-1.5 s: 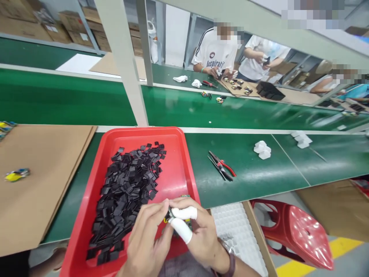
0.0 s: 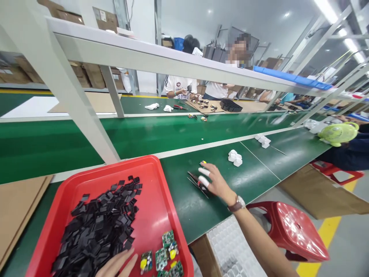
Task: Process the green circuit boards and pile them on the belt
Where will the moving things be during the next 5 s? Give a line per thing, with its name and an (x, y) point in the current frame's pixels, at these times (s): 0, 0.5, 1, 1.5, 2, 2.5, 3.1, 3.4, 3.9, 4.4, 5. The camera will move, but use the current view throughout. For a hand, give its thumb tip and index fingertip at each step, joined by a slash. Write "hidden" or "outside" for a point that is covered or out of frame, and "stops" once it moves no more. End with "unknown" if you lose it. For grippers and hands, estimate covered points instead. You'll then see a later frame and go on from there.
green circuit board with yellow part: (146, 262) (146, 262) (146, 262) (144, 272) outside outside outside outside outside outside outside
small black plastic piece: hidden hidden hidden hidden hidden (128, 273) (134, 274) (137, 275) (141, 276) outside outside
right hand: (201, 176)/(197, 169) (197, 199)/(190, 190) (199, 201)/(189, 196) (165, 229)/(156, 224) (144, 244)/(140, 250) outside outside outside outside outside outside

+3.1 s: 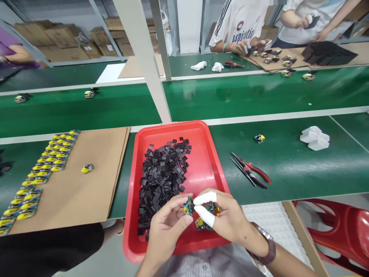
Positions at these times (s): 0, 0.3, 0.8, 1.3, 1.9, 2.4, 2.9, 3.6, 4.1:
green circuit board with yellow part: (189, 206) (191, 207) (194, 211) (198, 212) (199, 217) (195, 214) (218, 177) (251, 143) (251, 143)
green circuit board with yellow part: (200, 223) (200, 223) (200, 223) (200, 223) (200, 223) (200, 223) (200, 223) (184, 221) (172, 219)
small black plastic piece: (192, 203) (194, 204) (197, 206) (200, 209) (202, 212) (197, 209) hidden hidden hidden
left hand: (190, 216)/(188, 201) (192, 218)/(190, 206) (196, 221)/(194, 208) (198, 221)/(199, 206) (206, 224)/(205, 209) (194, 221)/(194, 207) (196, 210)/(191, 189) (202, 226)/(204, 225) (167, 223)/(172, 212)
right hand: (198, 209)/(193, 207) (198, 212)/(193, 212) (200, 211)/(195, 212) (200, 212)/(199, 209) (205, 219)/(204, 211) (204, 223)/(199, 212) (226, 180)/(222, 175) (204, 190)/(197, 183) (186, 196)/(186, 196)

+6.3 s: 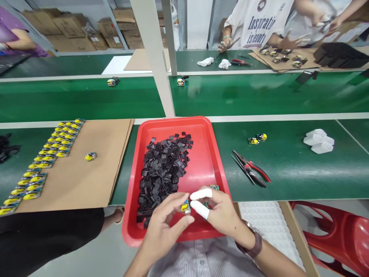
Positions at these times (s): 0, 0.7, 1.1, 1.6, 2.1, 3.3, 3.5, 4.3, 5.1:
green circuit board with yellow part: (186, 206) (189, 212) (188, 215) (185, 209) (193, 203) (259, 146) stops
green circuit board with yellow part: hidden hidden hidden hidden hidden hidden (197, 221) (182, 197) (191, 197)
small black plastic piece: (190, 200) (192, 206) (190, 210) (186, 205) (194, 200) hidden hidden hidden hidden
left hand: (189, 215)/(190, 198) (187, 217)/(191, 200) (188, 220)/(190, 204) (186, 212)/(186, 200) (189, 205)/(196, 196) (202, 217)/(205, 218) (201, 225)/(203, 220) (183, 207)/(184, 188) (192, 208)/(191, 194)
right hand: (193, 206)/(189, 200) (193, 206)/(191, 200) (191, 211)/(192, 207) (189, 216)/(185, 203) (194, 213)/(192, 203) (183, 180)/(180, 178) (181, 177)/(181, 179) (197, 203)/(187, 193) (199, 201)/(193, 197)

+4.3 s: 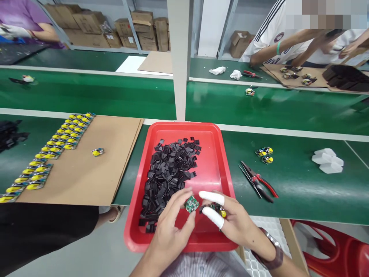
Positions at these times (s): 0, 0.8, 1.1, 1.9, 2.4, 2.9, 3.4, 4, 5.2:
green circuit board with yellow part: (191, 204) (200, 206) (198, 207) (199, 209) (201, 210) (202, 211) (244, 183) (279, 159) (279, 159)
green circuit board with yellow part: (209, 208) (209, 208) (209, 208) (209, 208) (209, 208) (209, 208) (209, 208) (203, 214) (180, 205)
left hand: (190, 214)/(193, 194) (200, 216)/(201, 201) (198, 217)/(202, 202) (200, 219)/(201, 204) (202, 218)/(206, 201) (198, 215)/(208, 202) (206, 210)/(204, 197) (203, 219)/(211, 208) (182, 212)/(180, 195)
right hand: (207, 211)/(198, 200) (209, 210)/(205, 205) (207, 210)/(203, 208) (207, 211)/(205, 209) (211, 216)/(206, 200) (204, 222)/(199, 209) unknown

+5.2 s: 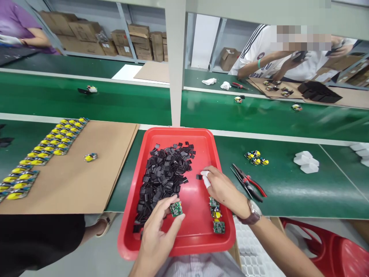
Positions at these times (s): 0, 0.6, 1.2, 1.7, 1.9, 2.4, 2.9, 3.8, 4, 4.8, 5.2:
green circuit board with yellow part: (176, 209) (177, 208) (188, 210) (196, 210) (198, 211) (200, 214) (202, 214) (198, 216) (197, 217) (258, 173) (263, 165)
green circuit board with yellow part: (219, 227) (219, 227) (219, 227) (219, 227) (219, 227) (219, 227) (219, 227) (219, 227) (219, 227) (219, 227) (209, 225)
small black plastic piece: (199, 177) (198, 190) (201, 203) (203, 207) (204, 208) (205, 214) (205, 214) (199, 212) (198, 213) hidden hidden
left hand: (178, 215)/(177, 198) (180, 213)/(177, 197) (191, 220)/(191, 202) (194, 219)/(194, 196) (197, 220)/(196, 198) (201, 222)/(200, 203) (204, 221)/(203, 205) (193, 221)/(201, 210) (192, 221)/(200, 208) (214, 210)/(216, 195) (210, 222)/(216, 223)
right hand: (205, 179)/(198, 176) (202, 193)/(197, 192) (204, 209)/(203, 192) (208, 214)/(204, 207) (209, 216)/(206, 209) (209, 220)/(204, 217) (209, 222)/(202, 217) (200, 226)/(196, 213) (203, 227)/(199, 215) (262, 172)/(255, 173) (264, 161)/(262, 160)

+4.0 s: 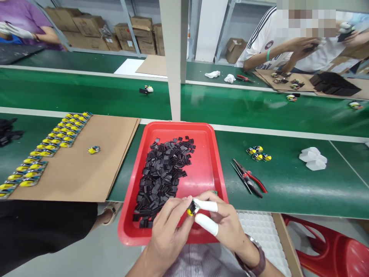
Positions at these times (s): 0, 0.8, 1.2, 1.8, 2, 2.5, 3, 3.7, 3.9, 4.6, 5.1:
green circuit board with yellow part: (192, 209) (259, 169) (265, 161) (260, 156) stops
green circuit board with yellow part: (215, 219) (215, 219) (205, 217) (188, 213) (182, 213) (170, 206) (176, 200) (193, 199) (197, 201) (196, 206) (197, 210)
small black plastic piece: hidden hidden hidden hidden hidden (191, 178) (193, 186) (199, 203) (202, 203) (199, 207) (200, 206)
left hand: (188, 212)/(194, 200) (210, 204)/(213, 189) (207, 215)/(213, 216) (188, 218)/(190, 205) (178, 206)/(186, 198) (174, 210)/(174, 199) (180, 205)/(182, 194) (194, 211)/(195, 191) (194, 211)/(196, 195) (198, 217)/(200, 195) (201, 220)/(203, 198)
right hand: (197, 218)/(193, 206) (263, 168)/(256, 169) (266, 157)/(264, 156) (249, 156)/(249, 143) (205, 175)/(200, 167) (192, 181)/(190, 179) (197, 200)/(192, 195) (204, 205)/(203, 203) (207, 206)/(205, 205) (205, 211)/(200, 208) (205, 216)/(199, 212)

